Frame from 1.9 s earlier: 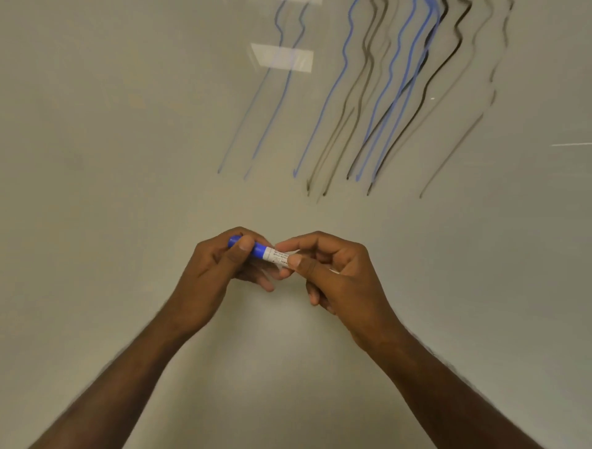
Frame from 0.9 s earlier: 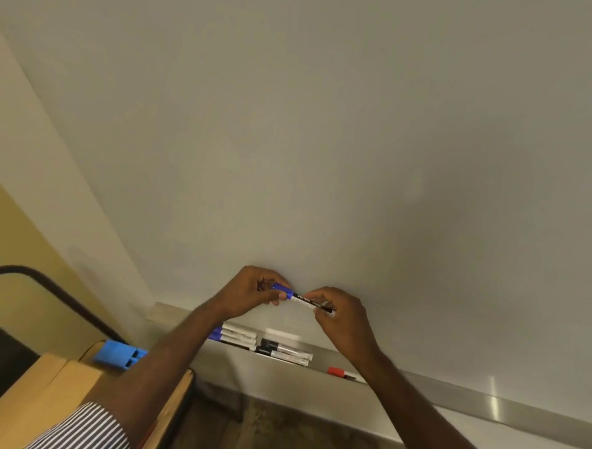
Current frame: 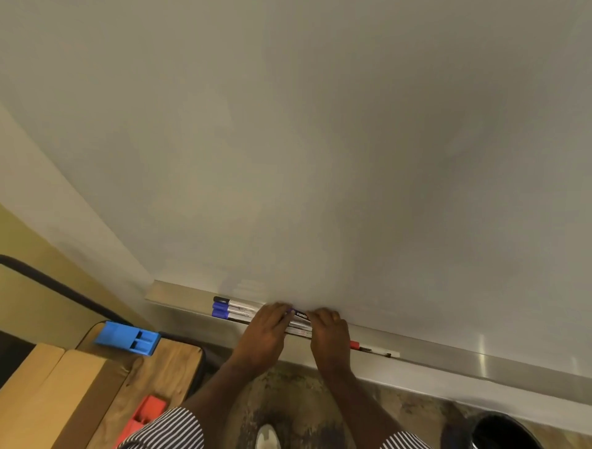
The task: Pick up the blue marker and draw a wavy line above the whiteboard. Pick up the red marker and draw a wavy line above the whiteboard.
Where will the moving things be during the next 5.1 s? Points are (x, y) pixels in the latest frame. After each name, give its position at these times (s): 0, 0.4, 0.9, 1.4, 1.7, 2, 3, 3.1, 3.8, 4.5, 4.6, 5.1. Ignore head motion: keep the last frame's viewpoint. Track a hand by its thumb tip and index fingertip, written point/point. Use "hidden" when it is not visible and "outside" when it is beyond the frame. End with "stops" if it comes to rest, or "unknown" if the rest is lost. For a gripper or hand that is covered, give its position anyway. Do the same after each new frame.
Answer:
red-capped marker: (372, 351) (372, 351) (372, 351) (372, 351) (371, 351) (387, 349) outside outside outside hidden hidden hidden
left hand: (282, 335)/(292, 312) (286, 344)/(290, 319) (294, 347)/(293, 325) (336, 362)/(340, 340) (345, 373)/(351, 355) (364, 353)/(363, 348) (530, 260)/(517, 258) (546, 244)/(518, 240) (500, 236)/(524, 242) outside unknown
right hand: (318, 334)/(308, 322) (315, 335)/(309, 321) (307, 347)/(303, 325) (356, 354)/(351, 336) (380, 367)/(370, 350) (390, 350)/(379, 343) (567, 267)/(537, 250) (582, 257)/(552, 249) (585, 253)/(579, 259) unknown

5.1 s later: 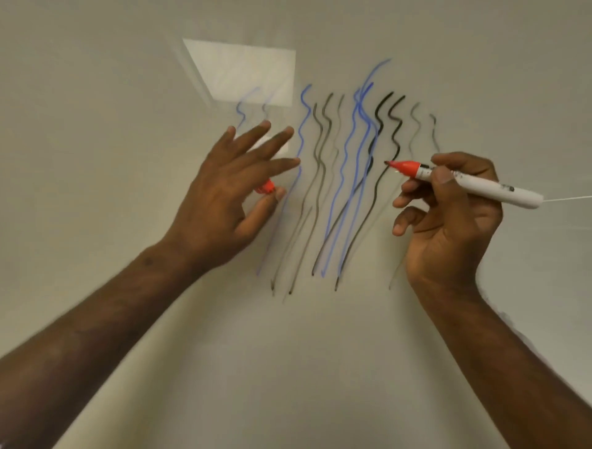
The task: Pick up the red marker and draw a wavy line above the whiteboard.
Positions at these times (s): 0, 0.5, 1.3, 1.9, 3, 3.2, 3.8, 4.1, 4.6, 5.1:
red-capped marker: (464, 183) (480, 89) (476, 127) (418, 238) (458, 110) (468, 129) (420, 247) (406, 267) (340, 324) (275, 358)
left hand: (276, 186)/(290, 160) (226, 102)/(236, 67) (227, 99)/(236, 66) (227, 101)/(236, 68) (224, 102)/(236, 70) (224, 103)/(236, 71) (222, 115)/(230, 82) (218, 135)/(226, 108) (180, 263)/(194, 236) (168, 312)/(194, 273)
right hand: (433, 170)/(436, 165) (466, 75)/(465, 81) (456, 112)/(458, 119) (394, 230)/(389, 233) (439, 97)/(437, 99) (448, 115)/(453, 118) (399, 239)/(397, 245) (390, 256)/(385, 259) (336, 318)/(326, 310) (273, 359)/(266, 343)

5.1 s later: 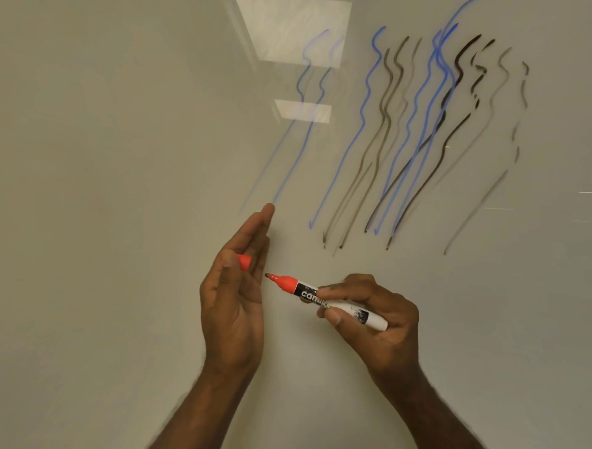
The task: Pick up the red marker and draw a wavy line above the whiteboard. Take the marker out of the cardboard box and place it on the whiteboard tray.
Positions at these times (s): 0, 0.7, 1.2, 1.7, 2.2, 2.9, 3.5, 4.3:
red-capped marker: (327, 302) (322, 297) (313, 303) (313, 302) (354, 316) (465, 389) outside outside
left hand: (238, 244)/(256, 217) (254, 261)/(308, 247) (260, 264)/(319, 255) (238, 268)/(305, 255) (257, 280)/(302, 280) (514, 424)/(512, 404) outside outside
right hand: (327, 302)/(322, 287) (328, 301)/(325, 284) (303, 298)/(300, 282) (268, 299)/(265, 282) (314, 330)/(312, 306) outside/(539, 429) outside outside

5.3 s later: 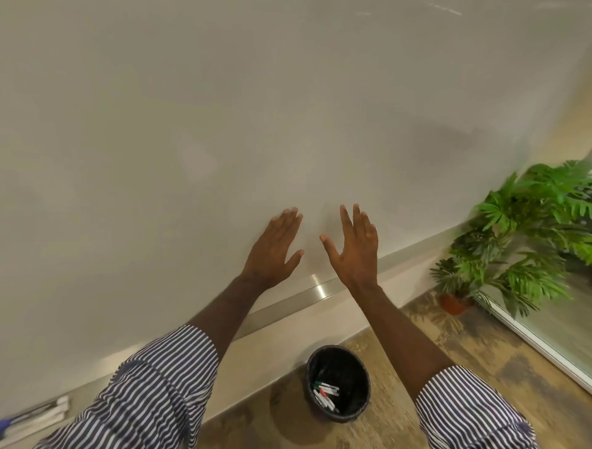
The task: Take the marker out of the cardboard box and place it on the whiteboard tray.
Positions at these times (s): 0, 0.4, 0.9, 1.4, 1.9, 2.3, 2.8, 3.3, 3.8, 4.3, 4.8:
left hand: (300, 247)/(296, 215) (223, 270)/(212, 230) (49, 330)/(21, 283) outside outside outside unknown
right hand: (323, 234)/(345, 208) (245, 259)/(270, 223) (83, 314)/(119, 259) outside outside outside unknown

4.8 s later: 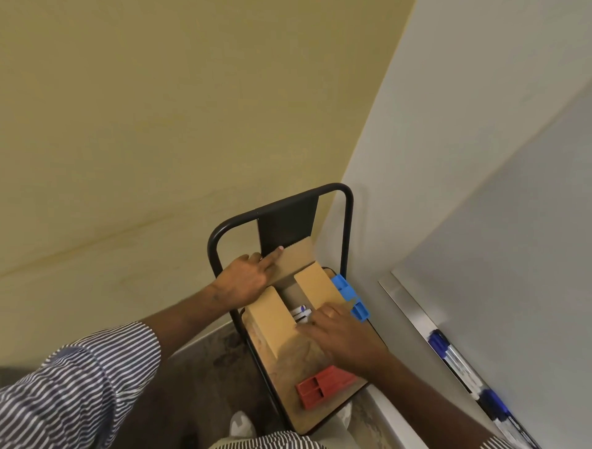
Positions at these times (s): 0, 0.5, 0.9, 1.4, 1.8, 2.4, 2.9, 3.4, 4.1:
cardboard box: (294, 304) (301, 322) (306, 324) (307, 316) (302, 321) (303, 315) stops
blue-capped white marker: hidden hidden hidden (302, 314) (302, 314) (295, 320) (283, 319) (312, 307) (361, 286)
blue-capped white marker: hidden hidden hidden (305, 319) (305, 319) hidden hidden hidden (361, 289)
blue-capped white marker: hidden hidden hidden (316, 326) (316, 326) (316, 326) (316, 326) (316, 326) (315, 311)
left hand: (264, 279)/(276, 262) (276, 329)/(299, 309) (281, 337)/(309, 317) (293, 332)/(283, 331) (266, 346)/(266, 341) (306, 345)/(299, 320) (303, 341)/(292, 317) (298, 329)/(294, 315) (301, 314)/(293, 312)
right hand: (321, 349)/(297, 330) (333, 333)/(321, 316) (318, 311)/(321, 286) (352, 284)/(349, 276) (359, 291)/(358, 278) (305, 327)/(286, 316) (288, 316)/(281, 309) (288, 318)/(281, 310) (366, 292)/(362, 283)

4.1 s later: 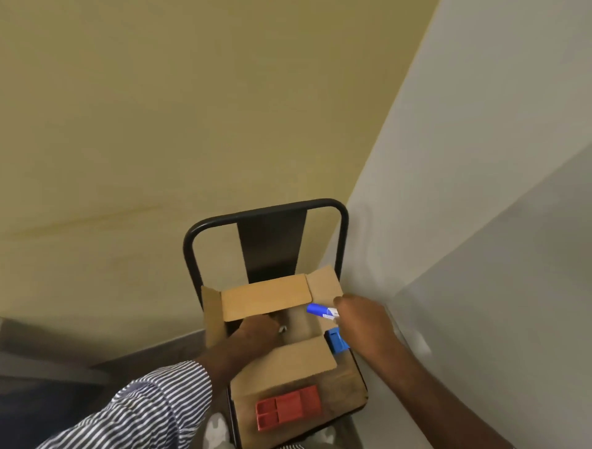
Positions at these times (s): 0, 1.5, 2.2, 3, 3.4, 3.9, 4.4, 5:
blue-capped white marker: (331, 312) (338, 317) outside outside outside outside outside outside
blue-capped white marker: (329, 316) (326, 310) outside outside outside outside outside outside
blue-capped white marker: (281, 329) (286, 290) (394, 405) outside outside outside outside outside
left hand: (276, 328)/(270, 324) (308, 289)/(313, 283) (406, 397)/(408, 397) outside outside outside outside outside
right hand: (342, 320)/(341, 309) (340, 319)/(344, 317) outside outside outside outside outside outside

